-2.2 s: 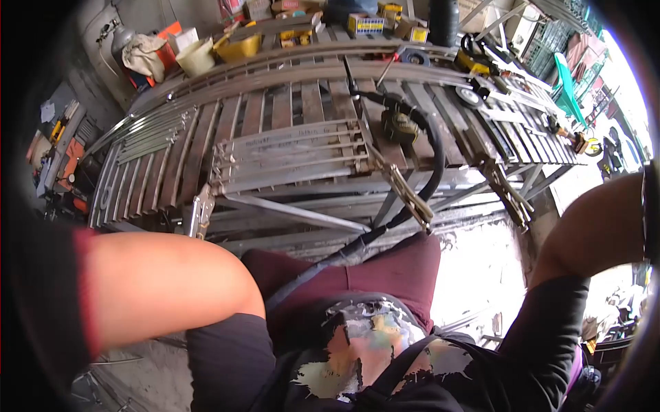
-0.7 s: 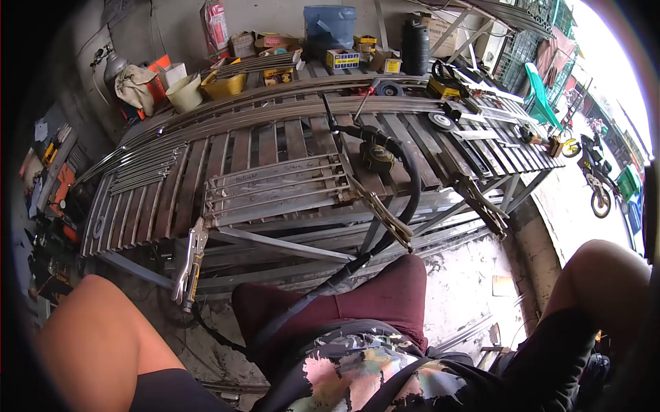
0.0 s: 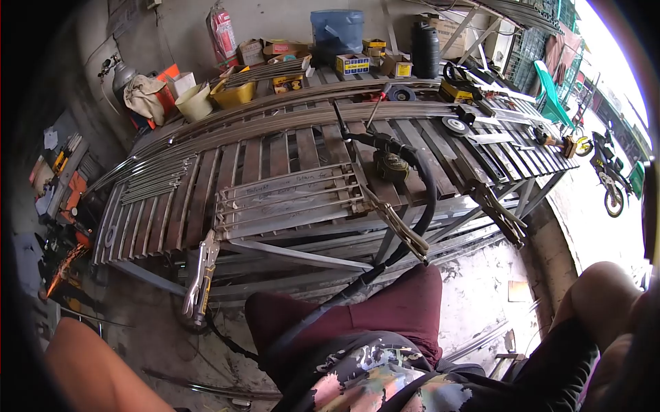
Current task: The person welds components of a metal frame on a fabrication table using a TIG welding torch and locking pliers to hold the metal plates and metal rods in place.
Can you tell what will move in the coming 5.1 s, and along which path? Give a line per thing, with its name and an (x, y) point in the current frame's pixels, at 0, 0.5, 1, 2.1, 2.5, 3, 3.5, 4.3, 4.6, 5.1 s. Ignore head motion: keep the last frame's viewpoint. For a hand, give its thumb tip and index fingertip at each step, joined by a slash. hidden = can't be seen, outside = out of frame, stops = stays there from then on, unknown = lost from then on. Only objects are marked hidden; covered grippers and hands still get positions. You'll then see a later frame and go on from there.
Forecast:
black TIG welding torch: (373, 141) (373, 141) (373, 141) (373, 141) (373, 141) (375, 140) (395, 96) (379, 133) stops
left hand: (198, 217)/(186, 168) (190, 211)/(176, 160) (188, 203)/(171, 149) unknown
right hand: (599, 179)/(605, 145) (584, 170)/(588, 134) (563, 153)/(563, 115) (597, 113)/(603, 74) (442, 102)/(437, 60) (389, 155)/(392, 137) (413, 116)/(410, 81) (395, 143)/(382, 112) (394, 134)/(376, 113) (391, 139)/(381, 114)

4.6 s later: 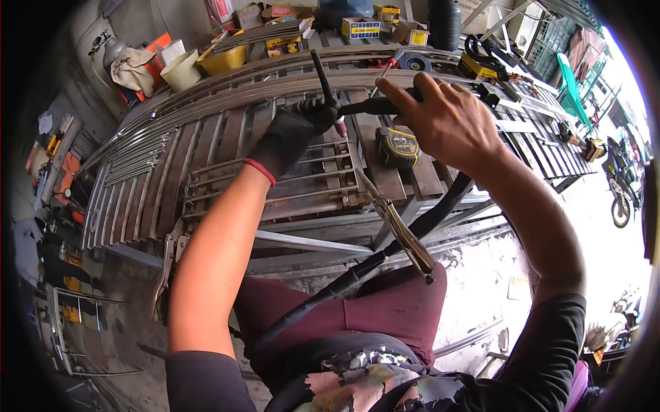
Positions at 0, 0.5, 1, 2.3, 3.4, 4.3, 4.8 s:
left hand: (336, 112)/(342, 119) (337, 111)/(343, 120) (333, 112)/(335, 126) (334, 112)/(338, 118) (337, 117)/(331, 130) (336, 113)/(336, 128) (335, 111)/(340, 127)

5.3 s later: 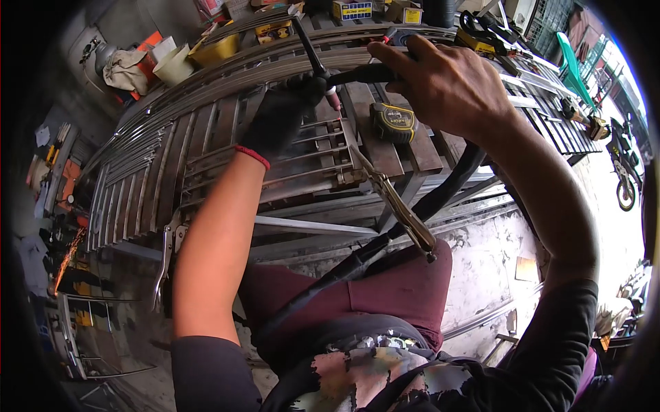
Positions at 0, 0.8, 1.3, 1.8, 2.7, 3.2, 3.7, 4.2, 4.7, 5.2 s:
black TIG welding torch: (372, 74) (380, 94) (390, 95) (396, 104) (395, 105) stops
left hand: (323, 76)/(333, 100) (334, 103)/(339, 106) (340, 100)/(348, 96) (322, 113)/(334, 111) (328, 111)/(344, 111) (335, 109)/(343, 110) (347, 90)/(349, 111) (348, 93)/(354, 105) (346, 96)/(350, 112) (347, 97)/(354, 108)
right hand: (400, 74)/(376, 43) (402, 100)/(386, 68) (414, 103)/(406, 73) (412, 115)/(416, 88) (412, 120)/(415, 92) (413, 122)/(413, 93) (413, 128)/(417, 90) (423, 130)/(417, 97) (414, 128)/(419, 90) (416, 130)/(419, 94)

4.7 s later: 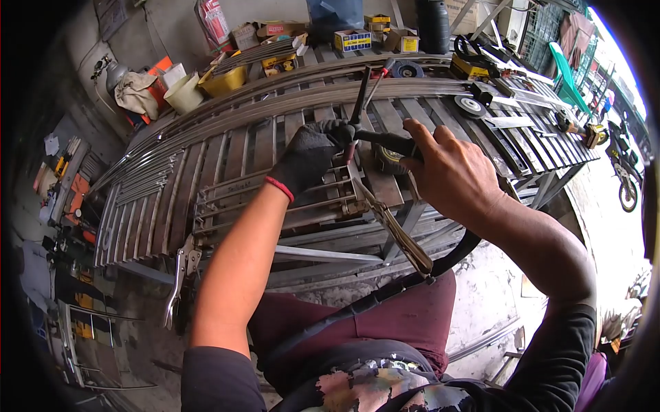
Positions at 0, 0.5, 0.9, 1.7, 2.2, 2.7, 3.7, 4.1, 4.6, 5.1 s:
black TIG welding torch: (394, 142) (394, 142) (394, 142) (393, 142) (394, 143) (396, 143) (403, 155) stops
left hand: (348, 131)/(352, 146) (350, 132)/(356, 142) (351, 135)/(355, 143) (351, 130)/(358, 141) (349, 131)/(356, 141) (351, 132)/(355, 143) (354, 158)/(364, 151) (353, 142)/(367, 145) (358, 149)/(366, 151) (356, 145)/(367, 145)
right hand: (411, 160)/(414, 125) (413, 162)/(415, 128) (412, 160)/(415, 128) (412, 162)/(413, 129) (411, 161)/(414, 125) (414, 162)/(414, 125) (422, 177)/(423, 139) stops

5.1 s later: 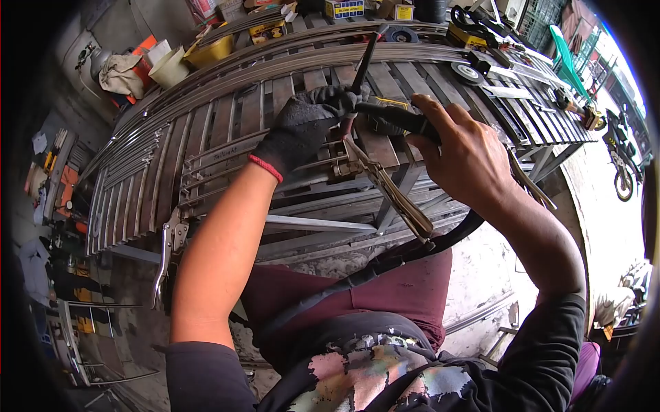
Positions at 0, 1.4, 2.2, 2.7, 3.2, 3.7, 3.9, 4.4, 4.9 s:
black TIG welding torch: (400, 118) (401, 118) (401, 119) (413, 102) (421, 116) (414, 129) (411, 131) stops
left hand: (347, 103)/(359, 104) (348, 105)/(357, 108) (347, 105)/(357, 110) (315, 92)/(330, 79) (330, 179)/(292, 126) (308, 161)/(305, 138) (322, 120)/(330, 108) (346, 115)/(361, 105) (347, 113)/(363, 104)
right hand: (418, 138)/(419, 99) (419, 138)/(419, 99) (419, 139)/(419, 100) (429, 124)/(437, 73) (441, 139)/(441, 93) (440, 154)/(435, 109) (430, 152)/(430, 109) (433, 156)/(428, 112) (433, 157)/(428, 114)

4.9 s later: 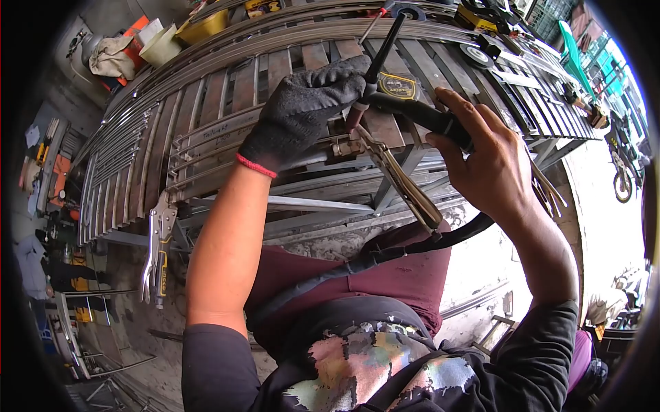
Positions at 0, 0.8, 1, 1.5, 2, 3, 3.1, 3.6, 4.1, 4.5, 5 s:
black TIG welding torch: (419, 112) (417, 109) (417, 110) (418, 112) (419, 112) (419, 113) (419, 113) (418, 115) (419, 123) (480, 110) (523, 165)
left hand: (349, 87)/(368, 78) (347, 94)/(364, 87) (343, 94)/(365, 87) (356, 91)/(368, 76) (350, 95)/(367, 84) (354, 90)/(367, 83) (351, 91)/(366, 78) (352, 92)/(361, 86) (359, 95)/(368, 91) (300, 77)/(303, 46) (306, 164)/(263, 86)
right hand: (444, 140)/(441, 93) (442, 137)/(443, 90) (442, 138)/(442, 91) (434, 141)/(437, 97) (438, 138)/(440, 91) (435, 140)/(439, 99) (440, 140)/(440, 95) (439, 141)/(442, 94) (441, 154)/(440, 107) (489, 150)/(534, 109) (518, 192)/(558, 167)

